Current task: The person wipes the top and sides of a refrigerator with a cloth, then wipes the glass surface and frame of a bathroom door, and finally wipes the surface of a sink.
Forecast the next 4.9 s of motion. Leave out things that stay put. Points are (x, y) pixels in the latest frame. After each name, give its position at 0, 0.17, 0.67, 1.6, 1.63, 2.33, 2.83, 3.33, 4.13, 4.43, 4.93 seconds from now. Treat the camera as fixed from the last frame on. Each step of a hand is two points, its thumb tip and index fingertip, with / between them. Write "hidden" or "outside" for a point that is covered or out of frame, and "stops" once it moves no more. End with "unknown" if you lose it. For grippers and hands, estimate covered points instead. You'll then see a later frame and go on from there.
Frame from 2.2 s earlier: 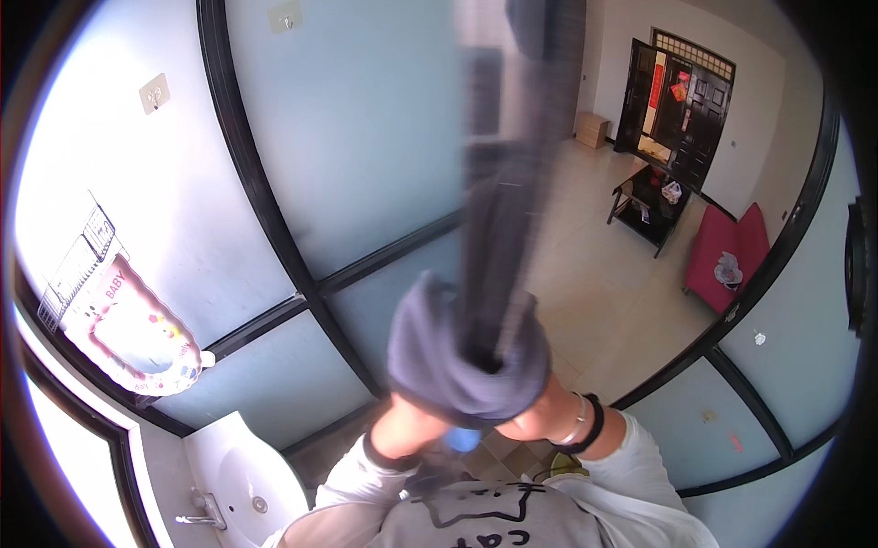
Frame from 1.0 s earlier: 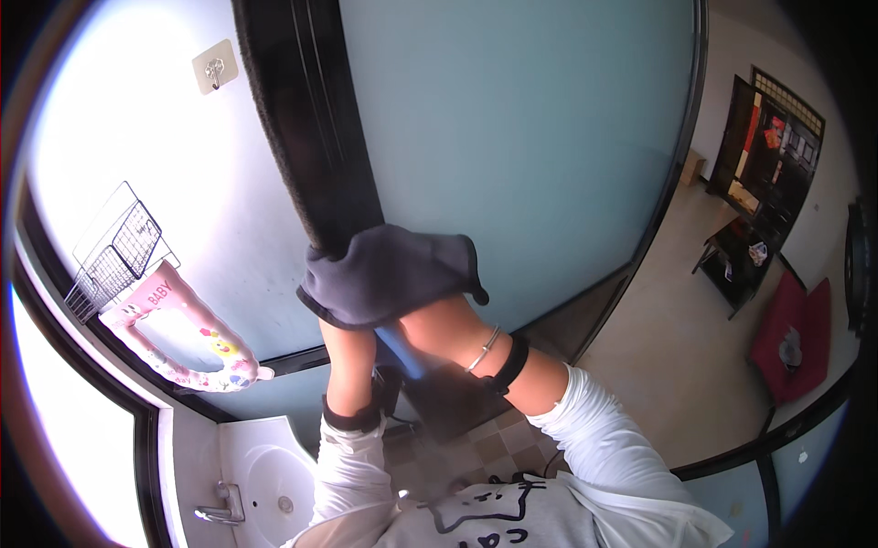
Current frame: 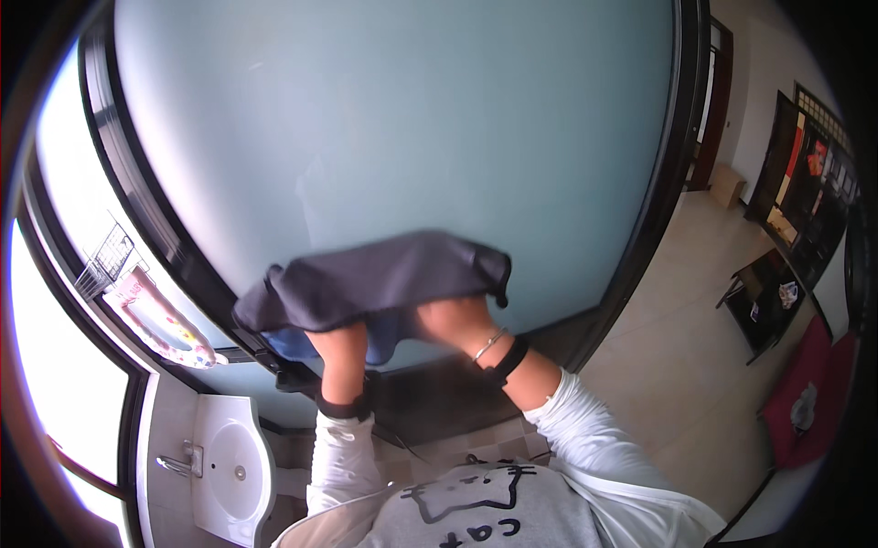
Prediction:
gray and blue cleaning cloth: (373, 282) (394, 240) (465, 253) (511, 253) (516, 241) (593, 215) (602, 213) (558, 204) (511, 268) (499, 248) (496, 297)
black-framed frosted glass door: (412, 178) (420, 157) (419, 130) (463, 158) (459, 153) (508, 153) (507, 145) (521, 131) (488, 173) (451, 176) (424, 193)
left hand: (341, 289)/(311, 269) (360, 264)/(340, 236) (408, 272)/(382, 241) (517, 261)/(512, 225) (513, 247)/(507, 214) (598, 215)/(589, 195) (612, 209)/(605, 201) (570, 187)/(552, 180) (510, 243)/(496, 248) (503, 258)/(485, 233) (481, 277)/(466, 279)
right hand: (413, 289)/(412, 260) (441, 252)/(442, 227) (512, 244)/(516, 222) (550, 246)/(557, 219) (554, 237)/(559, 210) (608, 204)/(619, 172) (609, 194)/(633, 164) (570, 210)/(581, 172) (512, 247)/(524, 225) (548, 245)/(553, 224) (512, 286)/(518, 258)

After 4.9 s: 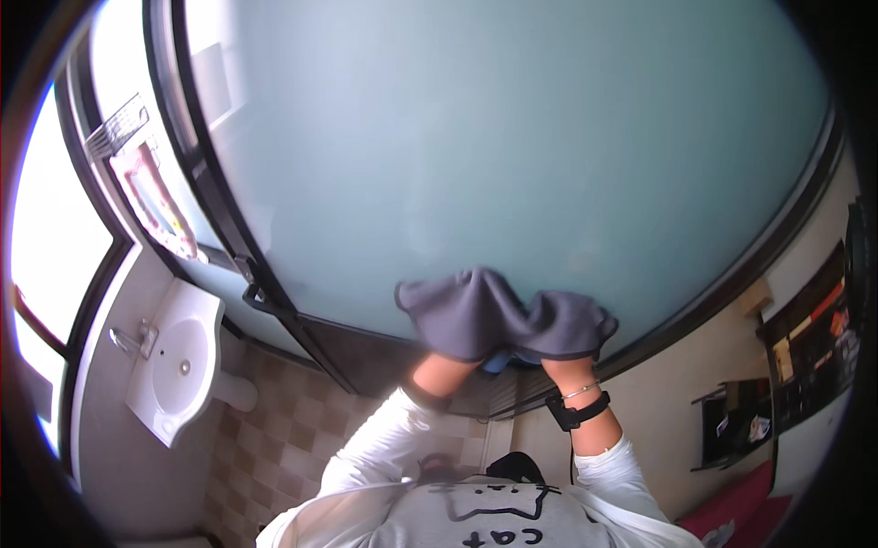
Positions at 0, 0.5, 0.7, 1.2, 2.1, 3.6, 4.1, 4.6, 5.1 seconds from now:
gray and blue cleaning cloth: (505, 318) (538, 341) (600, 319) (635, 326) outside hidden hidden hidden hidden
black-framed frosted glass door: (480, 178) (504, 198) (517, 208) (599, 240) hidden hidden hidden hidden hidden
left hand: (499, 289)/(483, 285) (546, 324)/(538, 313) (605, 322)/(587, 286) (644, 324)/(631, 305) outside unknown
right hand: (527, 313)/(546, 287) (537, 339)/(554, 313) (652, 339)/(658, 307) (613, 328)/(620, 312) outside unknown

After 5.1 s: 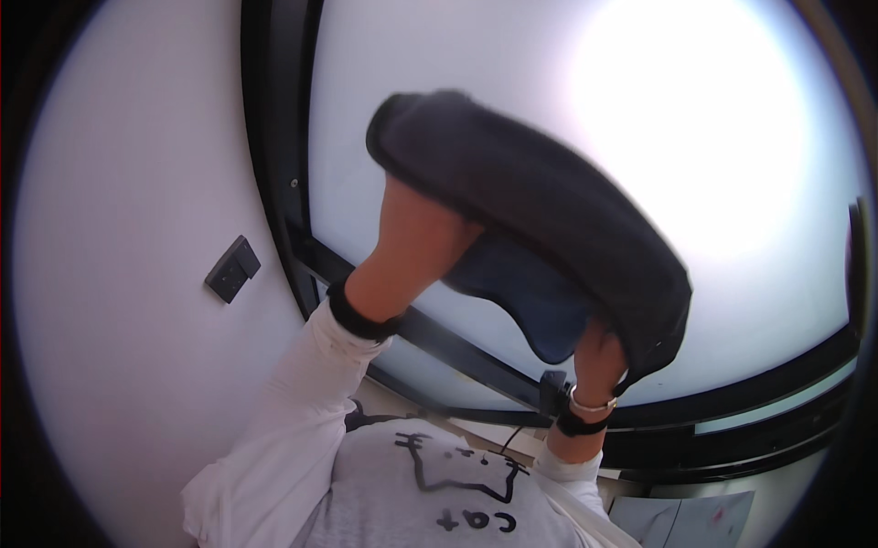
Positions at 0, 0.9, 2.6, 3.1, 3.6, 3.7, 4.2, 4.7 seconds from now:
gray and blue cleaning cloth: (535, 226) (531, 261) (665, 215) (674, 213) (581, 271) (584, 256) (562, 277) (535, 274)
left hand: (481, 203)/(480, 162) (491, 262)/(495, 225) (643, 185)/(682, 159) (655, 207)/(690, 188) (503, 236)/(526, 208) (514, 229)/(538, 197) (483, 247)/(500, 213) (462, 242)/(475, 212)
right hand: (595, 305)/(603, 285) (558, 300)/(577, 271) (675, 250)/(679, 245) (657, 272)/(666, 247) (602, 332)/(625, 312) (595, 318)/(620, 295) (580, 332)/(608, 307) (557, 324)/(581, 297)

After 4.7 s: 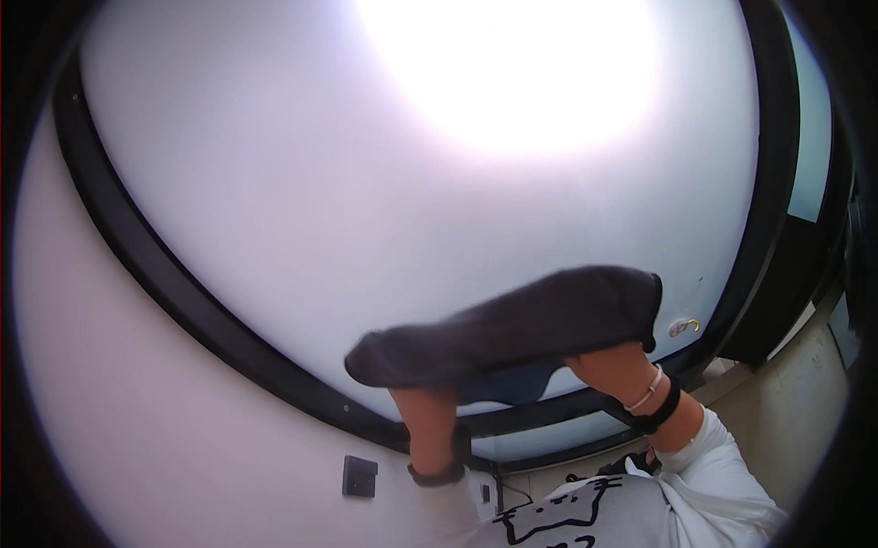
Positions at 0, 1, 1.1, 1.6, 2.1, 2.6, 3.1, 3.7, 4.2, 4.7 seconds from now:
gray and blue cleaning cloth: (510, 333) (496, 369) (458, 348) (472, 389) (475, 398) (460, 408) (439, 400) (492, 351) (546, 337) (613, 320)
left hand: (451, 363)/(439, 340) (436, 399)/(421, 378) (417, 388)/(403, 365) (438, 400)/(419, 382) (447, 406)/(429, 390) (471, 404)/(455, 390) (464, 395)/(443, 382) (485, 377)/(462, 360) (533, 334)/(488, 307) (545, 344)/(508, 327)
right hand: (564, 343)/(555, 311) (526, 360)/(517, 337) (512, 351)/(498, 321) (510, 376)/(500, 358) (502, 391)/(485, 374) (469, 416)/(461, 407) (448, 415)/(441, 406) (519, 354)/(507, 333) (623, 335)/(617, 307) (661, 316)/(672, 276)

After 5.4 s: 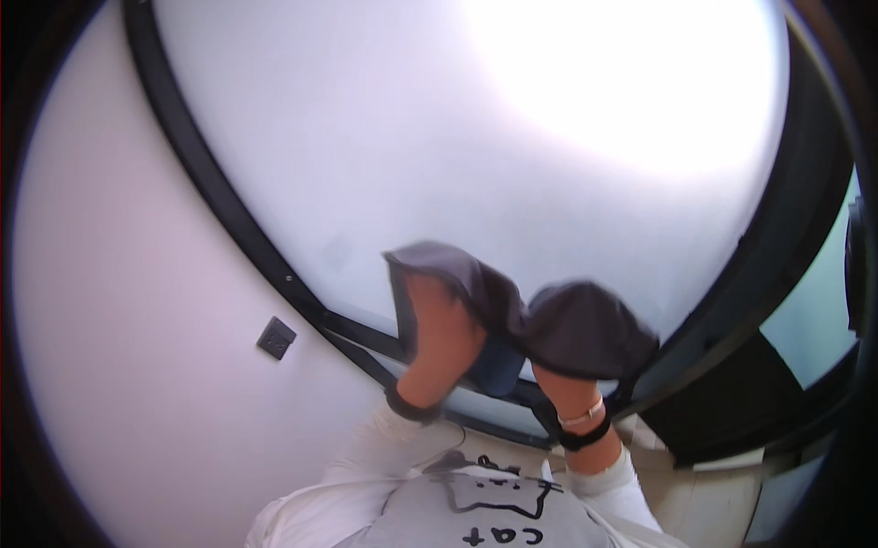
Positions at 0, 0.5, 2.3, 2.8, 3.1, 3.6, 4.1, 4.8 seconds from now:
gray and blue cleaning cloth: (519, 321) (510, 311) (376, 188) (470, 211) (497, 277) (551, 289) (593, 265) (562, 235)
left hand: (473, 299)/(461, 261) (491, 304)/(480, 260) (343, 190)/(308, 148) (412, 204)/(391, 142) (470, 268)/(473, 205) (546, 308)/(586, 269) (618, 264)/(664, 236) (543, 216)/(587, 172)
right hand: (540, 325)/(551, 302) (548, 327)/(559, 299) (425, 220)/(445, 186) (536, 263)/(563, 226) (525, 321)/(547, 288) (529, 334)/(557, 310) (556, 327)/(593, 303) (563, 330)/(601, 306)

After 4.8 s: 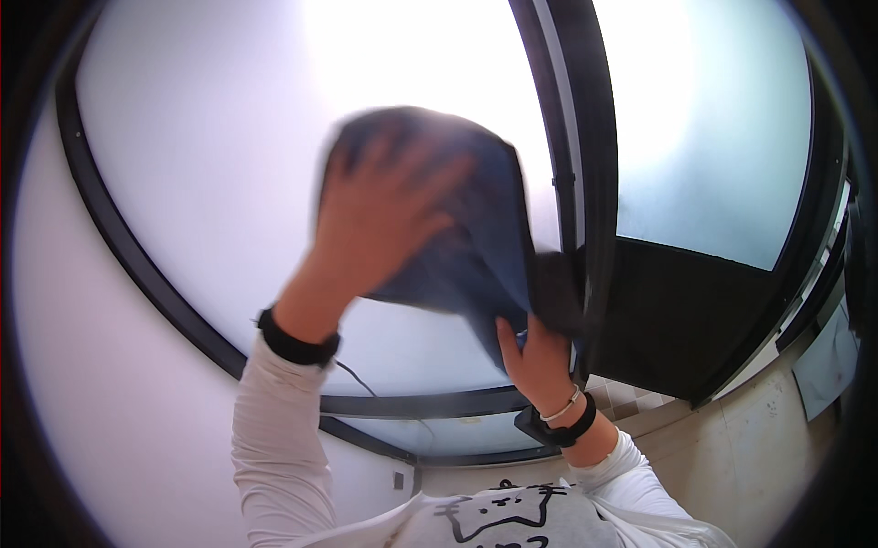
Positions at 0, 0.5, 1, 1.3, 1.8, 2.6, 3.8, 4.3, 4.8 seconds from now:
gray and blue cleaning cloth: (460, 226) (431, 283) (413, 258) (382, 214) (302, 133) (235, 169) (238, 132) (257, 153) (402, 360)
left hand: (434, 213)/(455, 155) (371, 267)/(357, 220) (352, 251)/(342, 200) (352, 205)/(346, 147) (271, 127)/(267, 72) (192, 167)/(181, 124) (180, 128)/(149, 100) (210, 166)/(175, 128) (363, 361)/(336, 335)
right hand: (501, 319)/(528, 282) (505, 308)/(519, 281) (481, 277)/(489, 246) (425, 237)/(430, 210) (337, 111)/(338, 87) (316, 126)/(313, 90) (316, 109)/(325, 65) (342, 128)/(367, 88) (438, 352)/(442, 327)

